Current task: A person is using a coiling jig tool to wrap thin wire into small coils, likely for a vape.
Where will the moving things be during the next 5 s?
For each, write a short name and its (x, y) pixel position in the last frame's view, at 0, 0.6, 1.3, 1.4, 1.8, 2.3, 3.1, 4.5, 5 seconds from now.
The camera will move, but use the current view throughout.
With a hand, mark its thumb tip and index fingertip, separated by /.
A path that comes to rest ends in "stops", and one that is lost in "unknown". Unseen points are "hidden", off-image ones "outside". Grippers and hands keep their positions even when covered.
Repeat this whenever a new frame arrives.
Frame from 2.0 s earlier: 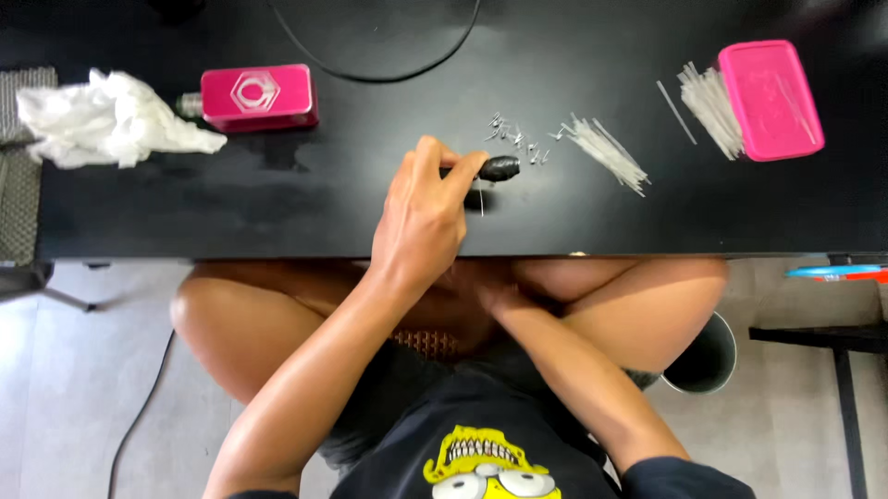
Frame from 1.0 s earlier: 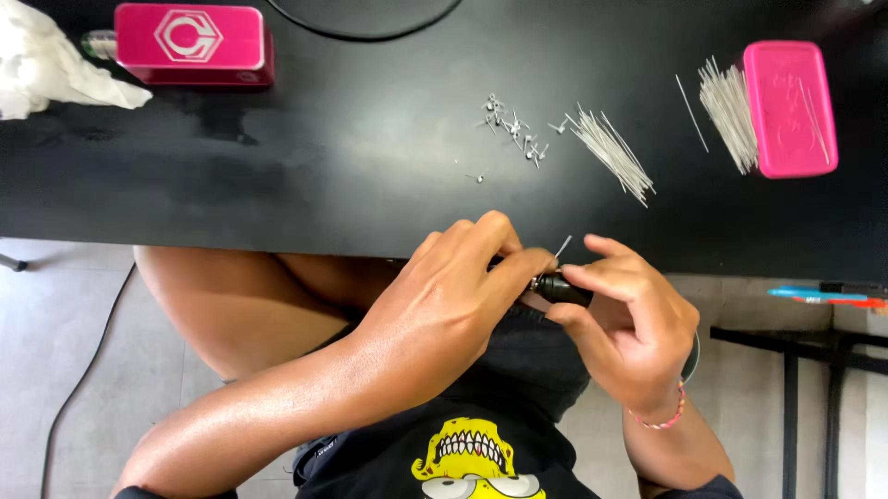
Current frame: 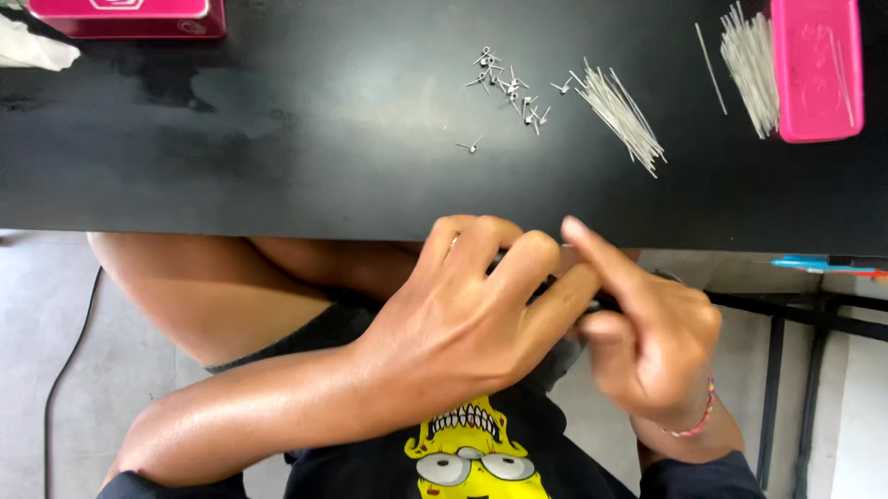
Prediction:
black coiling jig handle with metal rod: (502, 259) (497, 254) (535, 282) (529, 280) (522, 291) (536, 297) (499, 279) (468, 118) (524, 102)
black coiling jig winding cap: (602, 302) (590, 306) (616, 316) (608, 322) (608, 326) (608, 332) (606, 324) (659, 173) (624, 247)
left hand: (549, 265)/(558, 273) (570, 285)/(522, 305) (537, 271)/(562, 274) (526, 266)/(548, 275) (562, 290)/(557, 311) (542, 282)/(554, 307) (536, 280)/(561, 285) (502, 143)/(458, 112) (563, 181)/(561, 142)
right hand: (599, 318)/(578, 236) (614, 277)/(622, 231) (590, 352)/(587, 256) (567, 318)/(597, 298) (631, 300)/(606, 252) (649, 365)/(578, 256) (608, 319)/(591, 264) (644, 132)/(649, 139) (620, 201)/(616, 224)

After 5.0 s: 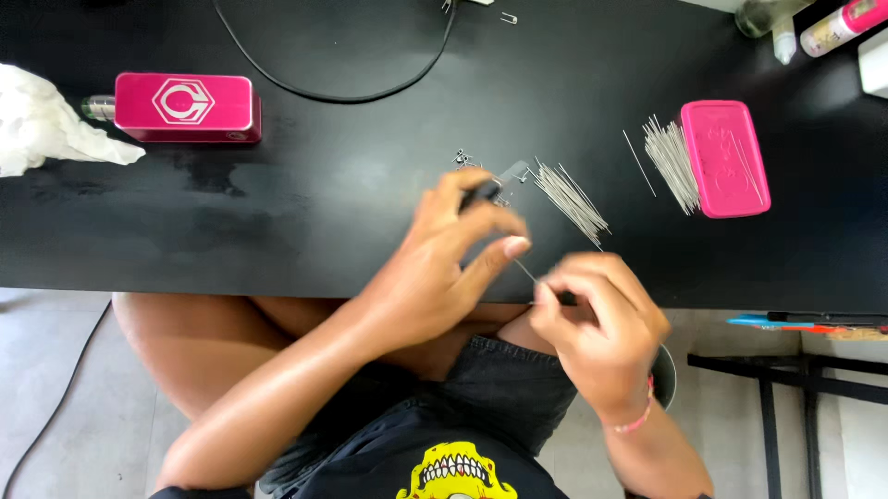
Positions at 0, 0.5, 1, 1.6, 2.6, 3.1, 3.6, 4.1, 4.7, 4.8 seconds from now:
black coiling jig handle with metal rod: (483, 193) (511, 336) (510, 366) (507, 334) (501, 337) (484, 318) (522, 333) (489, 319) (519, 342) (482, 316)
black coiling jig winding cap: (568, 298) (595, 376) (591, 414) hidden (573, 349) (571, 353) (559, 346) (577, 364) (561, 352) (566, 363)
thin wire piece: (526, 270) (533, 320) (542, 383) (517, 346) (545, 286) (540, 396) hidden hidden hidden hidden
left hand: (514, 248)/(512, 219) (490, 326)/(494, 314) (490, 348)/(496, 348) (504, 350)/(540, 339) (525, 354)/(543, 330) (523, 317)/(529, 326) (508, 316)/(523, 324) (517, 321)/(519, 342) (515, 323)/(519, 329) (521, 326)/(515, 344)
right hand: (560, 262)/(560, 281) (613, 325)/(603, 340) (591, 379)/(610, 396) (588, 349)/(587, 362) (560, 353)/(576, 332) (586, 379)/(543, 324) (542, 352)/(567, 341) (562, 368)/(552, 316) (549, 363)/(563, 346) (569, 351)/(579, 310)

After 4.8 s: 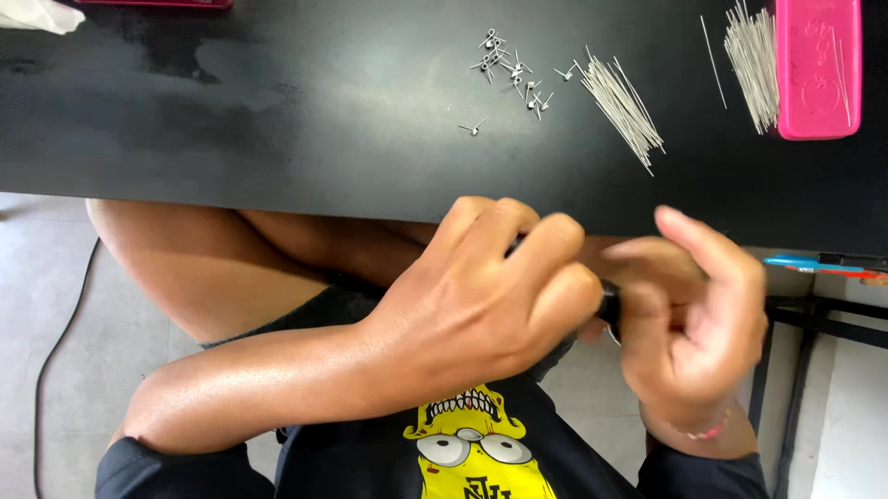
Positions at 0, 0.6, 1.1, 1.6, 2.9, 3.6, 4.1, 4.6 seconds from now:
black coiling jig handle with metal rod: (518, 245) (543, 276) (511, 248) (542, 279) (511, 272) (469, 129) (499, 75) (566, 255)
black coiling jig winding cap: (610, 305) (616, 326) (610, 306) (620, 317) (635, 321) (662, 159) (675, 197) (661, 317)
left hand: (569, 260)/(557, 282) (574, 271)/(571, 294) (577, 271)/(550, 291) (559, 264)/(564, 285) (608, 365)/(610, 317) (515, 125)/(446, 38) (556, 152)/(566, 89) (573, 264)/(566, 242)
right hand: (619, 292)/(633, 243) (639, 335)/(597, 235) (622, 301)/(664, 241) (607, 317)/(601, 238) (686, 282)/(582, 226) (637, 129)/(647, 124) (637, 147)/(632, 167) (693, 282)/(684, 283)

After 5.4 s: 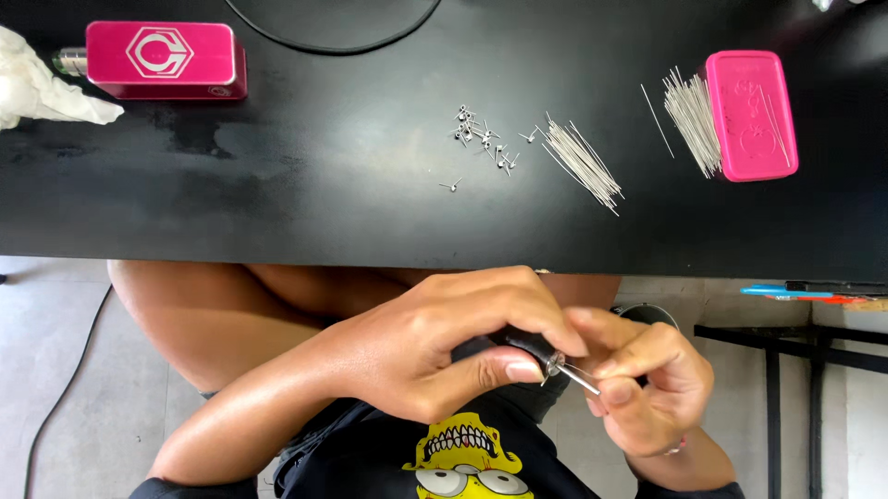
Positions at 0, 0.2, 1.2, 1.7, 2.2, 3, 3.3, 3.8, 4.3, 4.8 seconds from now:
black coiling jig handle with metal rod: (530, 345) (538, 348) (549, 325) (506, 300) (519, 301) (504, 303) (521, 309) (511, 315) (513, 320) (494, 306)
black coiling jig winding cap: hidden hidden (596, 327) (590, 335) (587, 334) (599, 349) (593, 341) (591, 351) stops
thin wire piece: (577, 369) (543, 362) (565, 258) (577, 281) (587, 301) hidden hidden hidden hidden hidden
left hand: (530, 367)/(567, 352) (531, 354)/(576, 341) (546, 335)/(569, 307) (554, 309)/(548, 310) (525, 295)/(538, 303) (530, 302)/(539, 323) (522, 298)/(533, 313) (546, 315)/(543, 338) (543, 314)/(541, 326) (557, 321)/(522, 345)
right hand: (615, 385)/(612, 375) (624, 341)/(617, 348) (576, 345)/(613, 309) (605, 309)/(570, 332) (568, 347)/(590, 321) (586, 347)/(571, 292) (582, 365)/(575, 298) (606, 318)/(578, 287) (610, 394)/(568, 282) (612, 325)/(626, 259)

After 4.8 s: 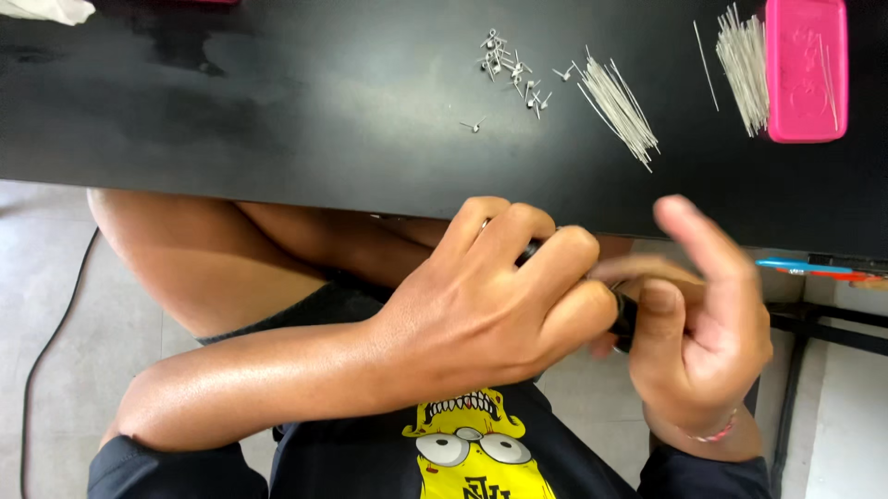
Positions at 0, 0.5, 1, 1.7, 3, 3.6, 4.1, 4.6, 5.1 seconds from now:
black coiling jig handle with metal rod: (531, 255) (549, 269) (520, 243) (577, 276) (496, 92) (565, 247) (600, 326) (589, 296) (587, 272)
black coiling jig winding cap: (624, 317) (620, 326) (623, 301) (640, 317) (674, 164) (646, 302) (647, 357) (666, 318) (682, 282)
thin wire piece: hidden hidden hidden hidden hidden hidden (632, 344) (612, 319) (654, 212)
left hand: (606, 275)/(561, 300) (589, 269)/(589, 281) (564, 252)/(568, 269) (614, 294)/(644, 275) (529, 136)/(508, 88) (576, 244)/(571, 226) (593, 296)/(577, 297) (598, 315)/(645, 302) (603, 293)/(622, 253)
right hand: (657, 285)/(678, 212) (621, 306)/(601, 224) (588, 309)/(649, 270) (665, 269)/(594, 207) (655, 119)/(653, 140) (698, 293)/(685, 289) (671, 361)/(665, 356) (677, 283)/(667, 294) (653, 309)/(710, 272)

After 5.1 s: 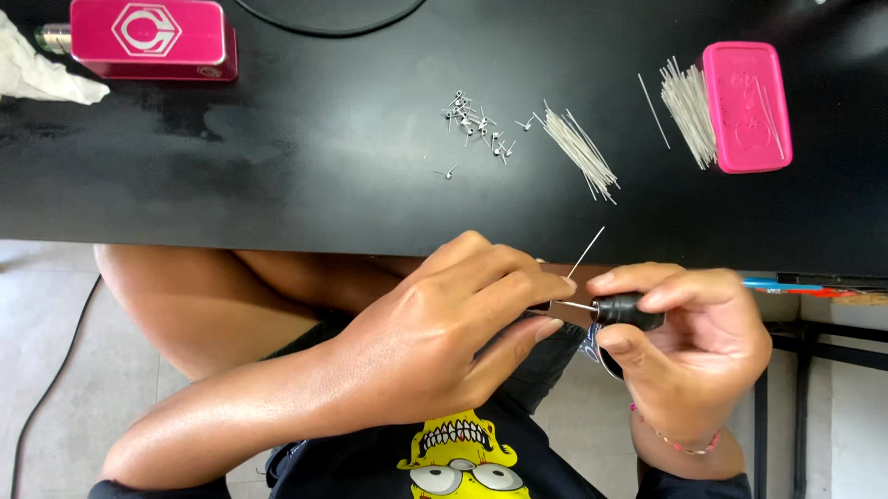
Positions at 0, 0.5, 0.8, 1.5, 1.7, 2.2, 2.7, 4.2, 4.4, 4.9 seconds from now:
black coiling jig handle with metal rod: (536, 306) (550, 318) (516, 287) (520, 286) (536, 306) (504, 289) (519, 295) (510, 306) stops
black coiling jig winding cap: (629, 310) (597, 319) (587, 314) (585, 321) (577, 314) (596, 331) (595, 342) hidden (590, 348) (578, 333)
thin wire piece: (586, 252) (566, 249) (574, 260) (590, 282) (591, 260) (577, 293) (564, 324) hidden hidden hidden
left hand: (551, 324)/(563, 289) (551, 329)/(571, 303) (555, 309)/(557, 282) (528, 279)/(541, 291) (529, 284)/(541, 289) (531, 290)/(537, 314) (516, 282)/(536, 294) (533, 303)/(541, 326) (524, 293)/(532, 321) (518, 288)/(522, 304)
right hand: (604, 336)/(653, 300) (577, 333)/(617, 299) (577, 255)/(606, 318) (568, 341)/(596, 308) (563, 321)/(586, 312) (589, 316)/(571, 286) (568, 333)/(582, 305) (613, 318)/(587, 271) (569, 346)/(570, 286) (560, 346)/(586, 322)

